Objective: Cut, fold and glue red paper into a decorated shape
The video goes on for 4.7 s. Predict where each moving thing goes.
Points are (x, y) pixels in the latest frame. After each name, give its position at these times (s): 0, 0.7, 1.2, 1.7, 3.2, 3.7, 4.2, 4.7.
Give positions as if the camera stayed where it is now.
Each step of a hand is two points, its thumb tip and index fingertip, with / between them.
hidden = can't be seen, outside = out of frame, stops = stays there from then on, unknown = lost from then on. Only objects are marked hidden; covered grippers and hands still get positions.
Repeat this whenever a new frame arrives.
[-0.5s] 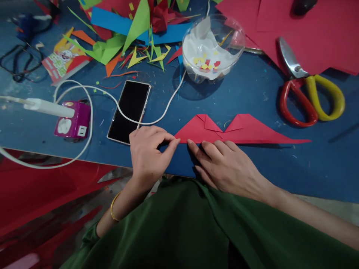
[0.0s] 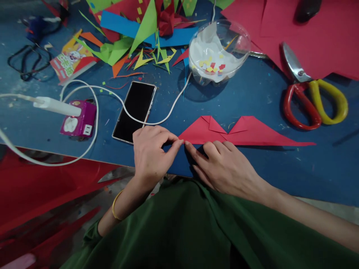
left hand: (181, 138)/(177, 144) (173, 137)/(169, 143) (183, 157)/(186, 142) (195, 161)/(200, 143) (232, 167)/(230, 139) (233, 166)/(233, 140) (194, 161)/(192, 137) (218, 174)/(223, 147)
right hand: (193, 164)/(186, 141) (191, 162)/(181, 140) (193, 160)/(182, 139) (206, 159)/(201, 141) (276, 156)/(278, 140) (267, 160)/(272, 140) (243, 163)/(238, 144) (241, 162)/(237, 144)

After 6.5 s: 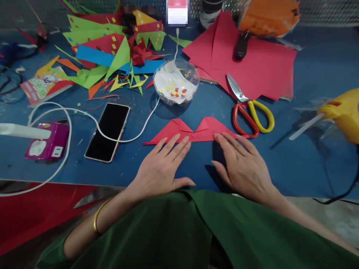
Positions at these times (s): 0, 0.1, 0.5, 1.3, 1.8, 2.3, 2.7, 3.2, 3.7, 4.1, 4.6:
left hand: (196, 184)/(191, 144) (195, 182)/(189, 144) (172, 168)/(160, 137) (198, 174)/(195, 145) (200, 176)/(195, 146) (169, 170)/(164, 144) (186, 173)/(179, 143) (198, 174)/(195, 145) (170, 167)/(164, 140) (198, 175)/(192, 145) (200, 171)/(196, 142)
right hand: (212, 160)/(215, 136) (221, 158)/(225, 134) (223, 157)/(226, 133) (196, 166)/(197, 141) (214, 159)/(222, 134) (230, 155)/(234, 133) (226, 155)/(234, 132) (202, 161)/(201, 140) (231, 155)/(236, 132) (230, 155)/(236, 133) (199, 161)/(200, 138)

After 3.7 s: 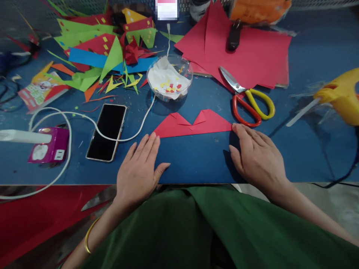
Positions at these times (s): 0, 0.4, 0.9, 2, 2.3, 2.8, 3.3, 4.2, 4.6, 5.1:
folded red paper shape: (192, 129) (193, 128) (194, 126) (198, 127) (198, 127) (197, 135) stops
left hand: (170, 162)/(162, 136) (198, 168)/(191, 139) (200, 164)/(194, 136) (182, 140)/(186, 134) (183, 140)/(185, 135) (193, 141)/(192, 143) (193, 142)/(191, 143) (190, 141)/(190, 143) (192, 137)/(189, 140) (189, 135)/(186, 140)
right hand: (230, 146)/(233, 123) (229, 146)/(233, 124) (198, 154)/(198, 132) (249, 136)/(246, 131) (231, 131)/(226, 132) (231, 141)/(224, 142) (205, 138)/(203, 142) (204, 138)/(200, 141) (203, 136)/(203, 141) (203, 135)/(203, 139)

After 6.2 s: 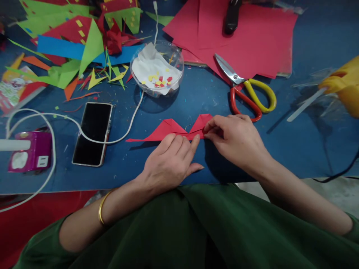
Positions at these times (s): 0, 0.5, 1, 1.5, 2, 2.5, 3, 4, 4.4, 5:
left hand: (202, 164)/(196, 137) (207, 169)/(197, 138) (211, 170)/(209, 134) (215, 172)/(217, 132) (214, 172)/(216, 132) (213, 172)/(213, 133) (213, 171)/(216, 132) (206, 174)/(193, 137) (190, 160)/(188, 141) (174, 138)/(171, 144)
right hand: (211, 132)/(206, 132) (221, 130)/(216, 131) (230, 131)/(226, 130) (234, 130)/(234, 129) (244, 131)/(243, 130) (220, 155)/(216, 136) (229, 155)/(238, 129) (212, 159)/(215, 135) (191, 161)/(189, 137) (187, 163)/(186, 139)

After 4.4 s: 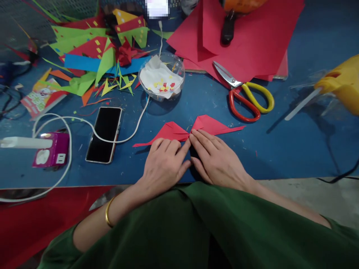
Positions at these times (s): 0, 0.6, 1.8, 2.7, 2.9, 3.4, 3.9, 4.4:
left hand: (192, 157)/(190, 140) (177, 137)/(174, 144) (160, 141)/(156, 147) (145, 145)/(142, 152) (138, 147)/(136, 154) (175, 163)/(170, 143) (163, 164)/(160, 144) (172, 165)/(168, 143)
right hand: (193, 158)/(191, 136) (190, 161)/(188, 138) (183, 162)/(175, 142) (177, 162)/(168, 144) (177, 163)/(168, 145) (177, 161)/(170, 145) (196, 155)/(191, 138) (215, 152)/(213, 132)

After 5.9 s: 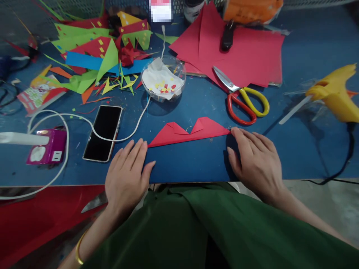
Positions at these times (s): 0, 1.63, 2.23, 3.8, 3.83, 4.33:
yellow hot glue gun: (334, 91) hidden (215, 142) hidden hidden (215, 140)
left hand: (154, 163)/(149, 142) (179, 140)/(184, 141) stops

